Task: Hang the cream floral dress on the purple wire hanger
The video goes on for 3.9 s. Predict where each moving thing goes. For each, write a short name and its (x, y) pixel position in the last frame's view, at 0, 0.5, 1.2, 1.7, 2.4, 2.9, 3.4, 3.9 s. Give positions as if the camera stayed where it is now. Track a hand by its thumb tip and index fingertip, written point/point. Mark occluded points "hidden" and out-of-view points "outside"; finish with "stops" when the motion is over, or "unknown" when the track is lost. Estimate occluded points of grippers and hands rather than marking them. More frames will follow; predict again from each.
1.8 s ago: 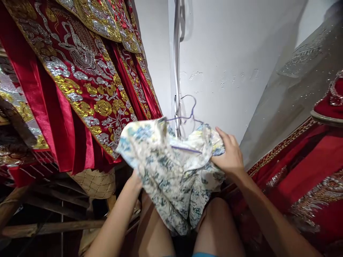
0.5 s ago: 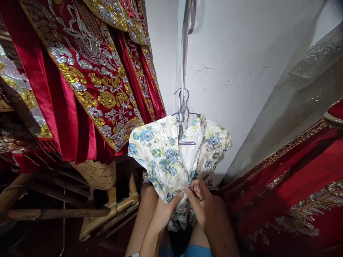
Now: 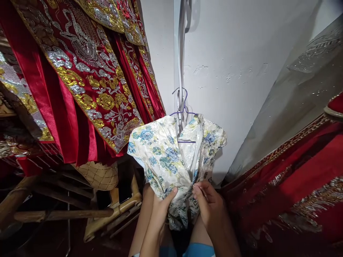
cream floral dress: (177, 164) (177, 164) (178, 158) (184, 161) (183, 161) (177, 157) (186, 153) (202, 152)
left hand: (176, 187)/(168, 175) (183, 192)/(180, 185) (195, 200)/(194, 210) (179, 143)/(178, 133) (181, 123)/(181, 127) (158, 116)/(162, 119) (144, 143)/(143, 139) (166, 160)/(168, 164)
right hand: (195, 187)/(195, 189) (189, 193)/(189, 200) (191, 122)/(193, 127) (188, 129)/(189, 132) (183, 134)/(181, 137) (180, 151)/(180, 154) (183, 161)/(184, 166) (206, 169)/(204, 171)

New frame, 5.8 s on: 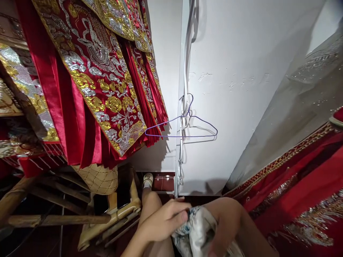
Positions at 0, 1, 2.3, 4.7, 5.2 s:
cream floral dress: (197, 232) (179, 174) (189, 168) hidden hidden
purple wire hanger: (183, 123) (183, 123) (191, 121) hidden (184, 119)
left hand: (188, 216)/(197, 226) (154, 166)/(156, 166) (165, 127)/(169, 125) unknown
right hand: (209, 253)/(198, 233) (198, 145)/(189, 137) (220, 146)/(222, 135) (218, 222)/(198, 178) (212, 217)/(192, 198)

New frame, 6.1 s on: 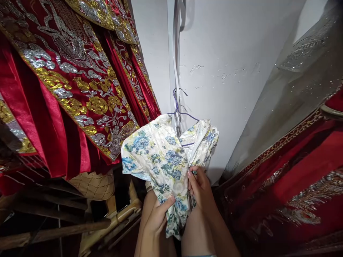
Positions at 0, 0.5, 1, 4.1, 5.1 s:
cream floral dress: (169, 166) (170, 161) (178, 158) (185, 202) (171, 177)
left hand: (174, 195)/(172, 180) (163, 183)/(156, 180) (185, 180)/(187, 177) (191, 172)/(192, 161) (148, 165)/(149, 170)
right hand: (188, 171)/(188, 175) (194, 178)/(195, 188) (187, 181)/(191, 194) unknown

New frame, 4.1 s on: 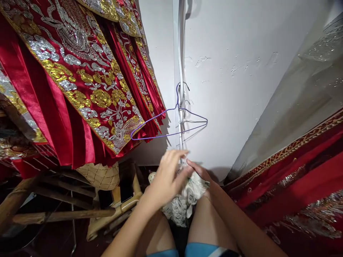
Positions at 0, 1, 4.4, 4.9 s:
cream floral dress: (183, 198) (172, 173) (146, 206) (144, 189)
purple wire hanger: (176, 117) (176, 117) (132, 166) (169, 138)
left hand: (191, 169)/(193, 158) (149, 160)/(150, 165) (140, 132)/(155, 143) (169, 138)/(173, 135)

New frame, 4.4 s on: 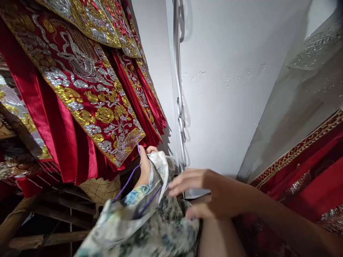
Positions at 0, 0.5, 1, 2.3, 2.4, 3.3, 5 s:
cream floral dress: (150, 221) (148, 203) (175, 173) (179, 164) (180, 163) (187, 169) (187, 202)
purple wire hanger: (135, 178) (170, 149) (180, 122) (188, 125) stops
left hand: (142, 143)/(157, 154) (171, 149)/(174, 145) (176, 198)/(171, 185) (181, 196)/(179, 187) (182, 193)/(182, 187) (178, 154)/(179, 145) (194, 190)/(189, 173)
right hand: (188, 222)/(168, 199) (205, 172)/(199, 147) (204, 150)/(208, 124) (183, 192)/(185, 200) (181, 193)/(183, 200) (187, 136)/(187, 140) (194, 184)/(184, 179)

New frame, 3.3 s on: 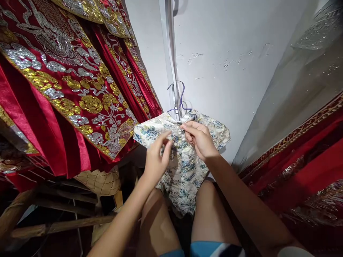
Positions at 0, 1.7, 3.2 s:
cream floral dress: (182, 158) (183, 190) (176, 179)
left hand: (173, 145)/(174, 135) (189, 179)/(184, 163) (145, 183)/(147, 188)
right hand: (182, 125)/(182, 129) (189, 173)/(179, 168) (186, 136)/(188, 140)

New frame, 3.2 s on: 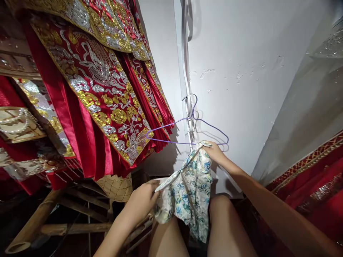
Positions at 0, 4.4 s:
cream floral dress: (190, 189) (189, 175)
left hand: (159, 190)/(161, 196) (183, 195)/(183, 187)
right hand: (200, 145)/(202, 149) (209, 196)/(209, 197)

